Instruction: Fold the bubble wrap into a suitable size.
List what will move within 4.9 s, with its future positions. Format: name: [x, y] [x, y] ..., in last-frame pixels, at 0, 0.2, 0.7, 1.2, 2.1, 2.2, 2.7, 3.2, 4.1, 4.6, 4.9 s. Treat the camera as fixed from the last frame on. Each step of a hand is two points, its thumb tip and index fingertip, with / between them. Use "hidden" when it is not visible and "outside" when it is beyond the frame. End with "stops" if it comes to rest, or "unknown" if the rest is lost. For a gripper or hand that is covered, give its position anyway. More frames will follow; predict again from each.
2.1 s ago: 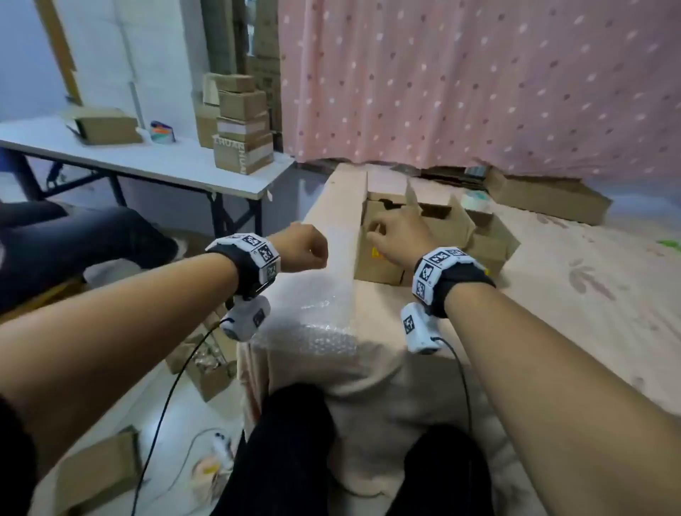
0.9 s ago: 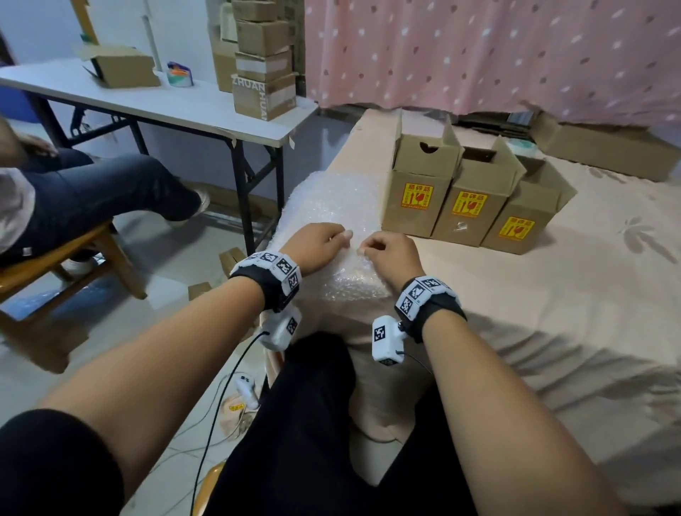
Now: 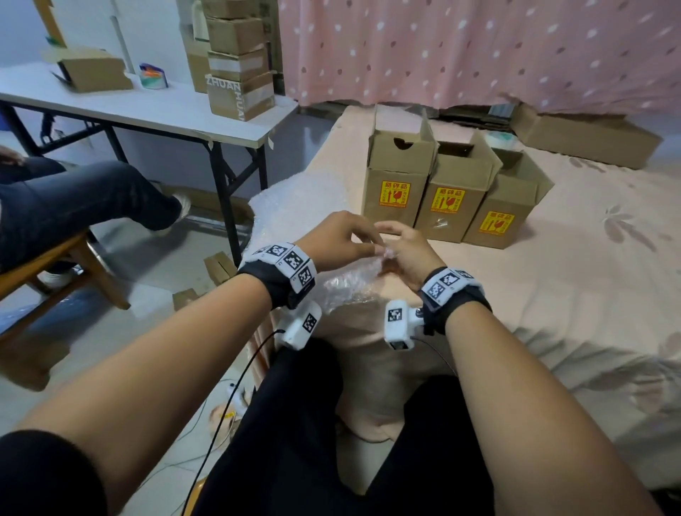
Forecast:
clear bubble wrap sheet: [338, 275] [337, 258] [332, 247] [331, 245] [346, 239] [350, 239] [407, 242] [401, 238] [394, 253] [405, 256] [403, 258]
left hand: [381, 246]/[381, 246] [351, 211]/[338, 231] [320, 231]/[291, 236] [301, 237]/[284, 212] [320, 220]/[310, 202] [332, 225]/[331, 225] [376, 237]/[379, 220] [378, 228]/[371, 218] [377, 240]/[387, 239] [393, 232]/[391, 236] [390, 222]/[385, 233]
right hand: [377, 251]/[373, 230] [380, 255]/[374, 232] [383, 256]/[373, 236] [376, 246]/[379, 243] [394, 259]/[391, 242] [401, 252]/[393, 233] [461, 263]/[475, 223] [448, 254]/[445, 225] [426, 237]/[414, 250] [429, 243]/[433, 249] [440, 235]/[441, 245]

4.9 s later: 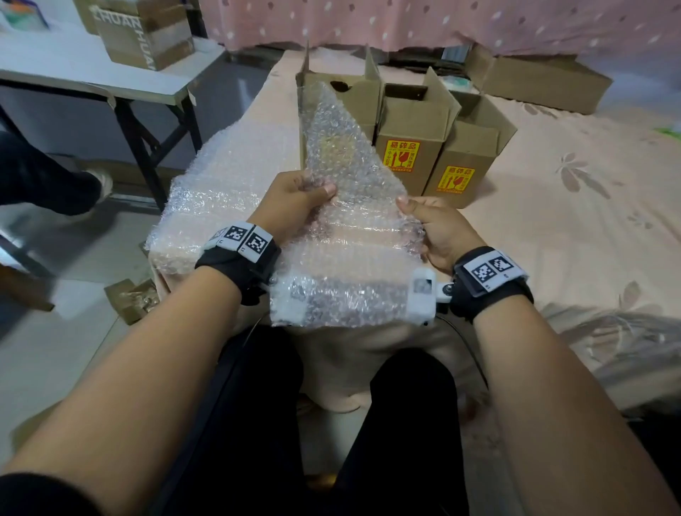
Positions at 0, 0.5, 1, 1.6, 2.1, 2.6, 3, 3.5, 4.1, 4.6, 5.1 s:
clear bubble wrap sheet: [353, 229] [351, 230] [353, 232] [360, 238] [357, 235] [363, 238] [357, 235] [364, 238] [373, 200] [375, 201] [376, 221]
left hand: [335, 186]/[330, 200] [334, 185]/[326, 199] [335, 183]/[333, 193] [339, 197]/[340, 194] [321, 198]/[336, 185] [328, 176]/[327, 166] [329, 171]/[326, 166] [300, 147]/[332, 171] [342, 199]/[344, 191] [343, 204]/[344, 192] [338, 192]/[349, 189]
right hand: [394, 198]/[395, 210] [398, 198]/[394, 208] [401, 195]/[398, 206] [402, 218]/[409, 193] [412, 224]/[405, 207] [417, 214]/[417, 208] [405, 207]/[416, 188] [409, 218]/[411, 190] [411, 202]/[415, 184] [406, 211]/[413, 195] [412, 219]/[406, 197]

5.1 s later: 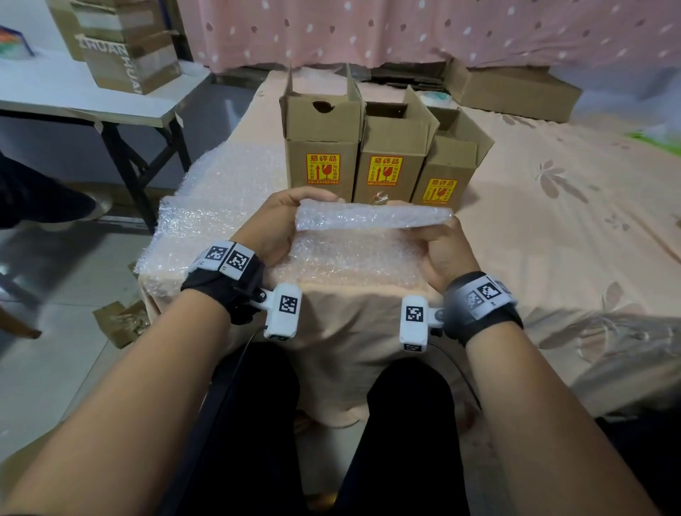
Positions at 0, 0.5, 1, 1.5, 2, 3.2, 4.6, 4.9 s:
clear bubble wrap sheet: [364, 234] [364, 235] [361, 232] [358, 221] [359, 211] [357, 211] [363, 209] [362, 215]
left hand: [325, 208]/[336, 204] [302, 201]/[321, 208] [318, 227]/[318, 184] [325, 213]/[319, 171] [327, 221]/[322, 202] [310, 182]/[323, 201] [329, 218]/[324, 197] [329, 225]/[326, 201]
right hand: [399, 231]/[392, 210] [396, 228]/[399, 225] [407, 222]/[403, 189] [386, 235]/[394, 200] [383, 232]/[392, 200] [391, 231]/[394, 202] [395, 229]/[399, 201] [392, 236]/[394, 210]

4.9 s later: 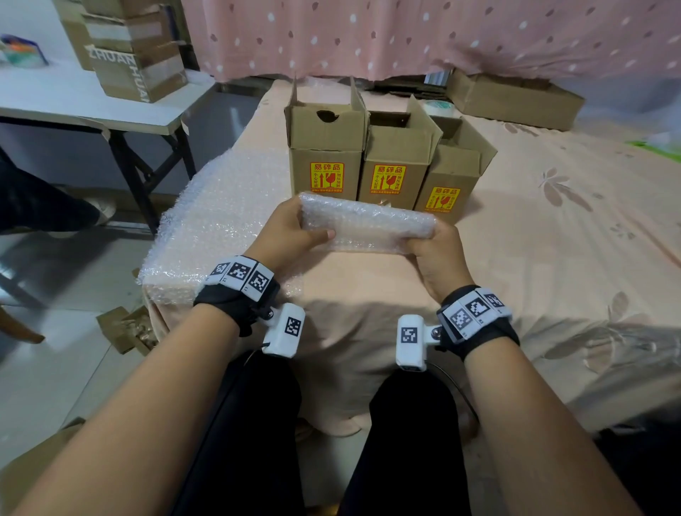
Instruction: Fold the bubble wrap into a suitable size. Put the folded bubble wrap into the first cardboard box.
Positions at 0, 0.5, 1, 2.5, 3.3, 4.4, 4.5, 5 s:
clear bubble wrap sheet: [366, 225] [363, 225] [364, 228] [366, 221] [391, 82] [343, 34] [342, 62] [340, 76]
left hand: [332, 234]/[330, 210] [331, 236]/[330, 212] [331, 239]/[332, 215] [330, 221]/[332, 195] [349, 82]/[341, 65] [306, 102]/[299, 89] [302, 99]/[294, 98] [305, 113]/[315, 120]
right hand: [397, 246]/[398, 219] [407, 215]/[399, 214] [407, 215]/[400, 220] [392, 230]/[395, 213] [415, 93]/[453, 71] [376, 21]/[382, 10] [369, 30]/[370, 35] [368, 49]/[368, 44]

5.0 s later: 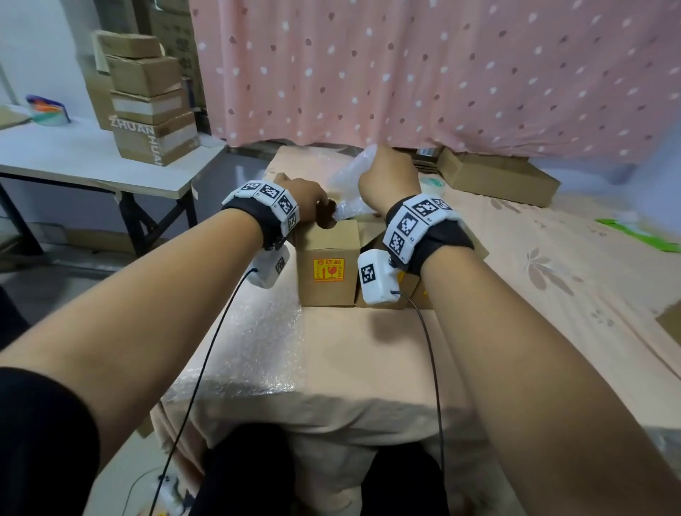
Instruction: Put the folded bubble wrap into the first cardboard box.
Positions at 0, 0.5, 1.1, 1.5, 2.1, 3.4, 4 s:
clear bubble wrap sheet: [349, 186] [344, 177] [325, 199] [322, 217] [318, 243] [333, 226] [331, 228]
tall cardboard box with yellow fragile sticker: [329, 259] [337, 259] [332, 262] [332, 263] [333, 265] [333, 268] [334, 272]
left hand: [315, 207]/[322, 211] [323, 238]/[325, 196] [328, 247]/[321, 223] [323, 242]/[316, 234] [337, 221]/[317, 233] [315, 243]/[313, 236] [323, 231]/[313, 227]
right hand: [376, 169]/[374, 162] [384, 168]/[371, 165] [341, 217]/[337, 203] unknown

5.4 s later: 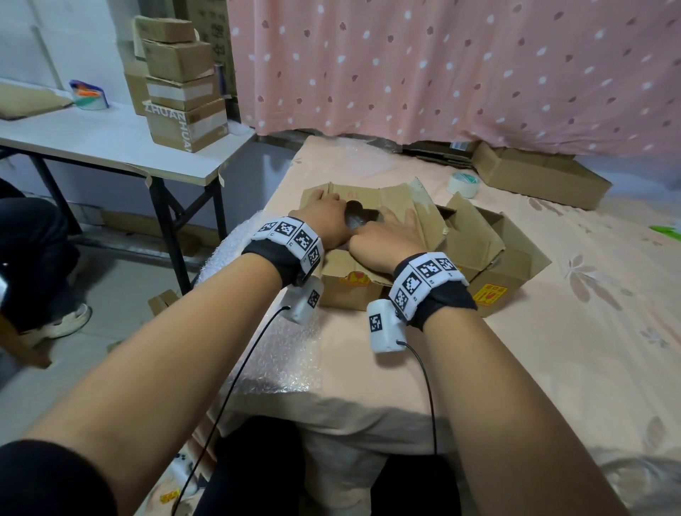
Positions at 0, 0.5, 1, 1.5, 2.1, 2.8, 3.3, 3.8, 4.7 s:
left hand: [346, 227]/[340, 209] [343, 229]/[337, 218] [338, 228]/[334, 216] [335, 225]/[337, 215] [354, 212]/[344, 209] [343, 217]/[341, 215] [340, 223]/[346, 217] [346, 222]/[346, 218] [336, 215]/[321, 190]
right hand: [348, 242]/[344, 227] [347, 241]/[343, 226] [354, 236]/[352, 242] [331, 288]/[336, 266] [351, 233]/[357, 219] [352, 233]/[358, 228] [351, 233]/[354, 200] [360, 226]/[350, 209] [352, 229]/[358, 221]

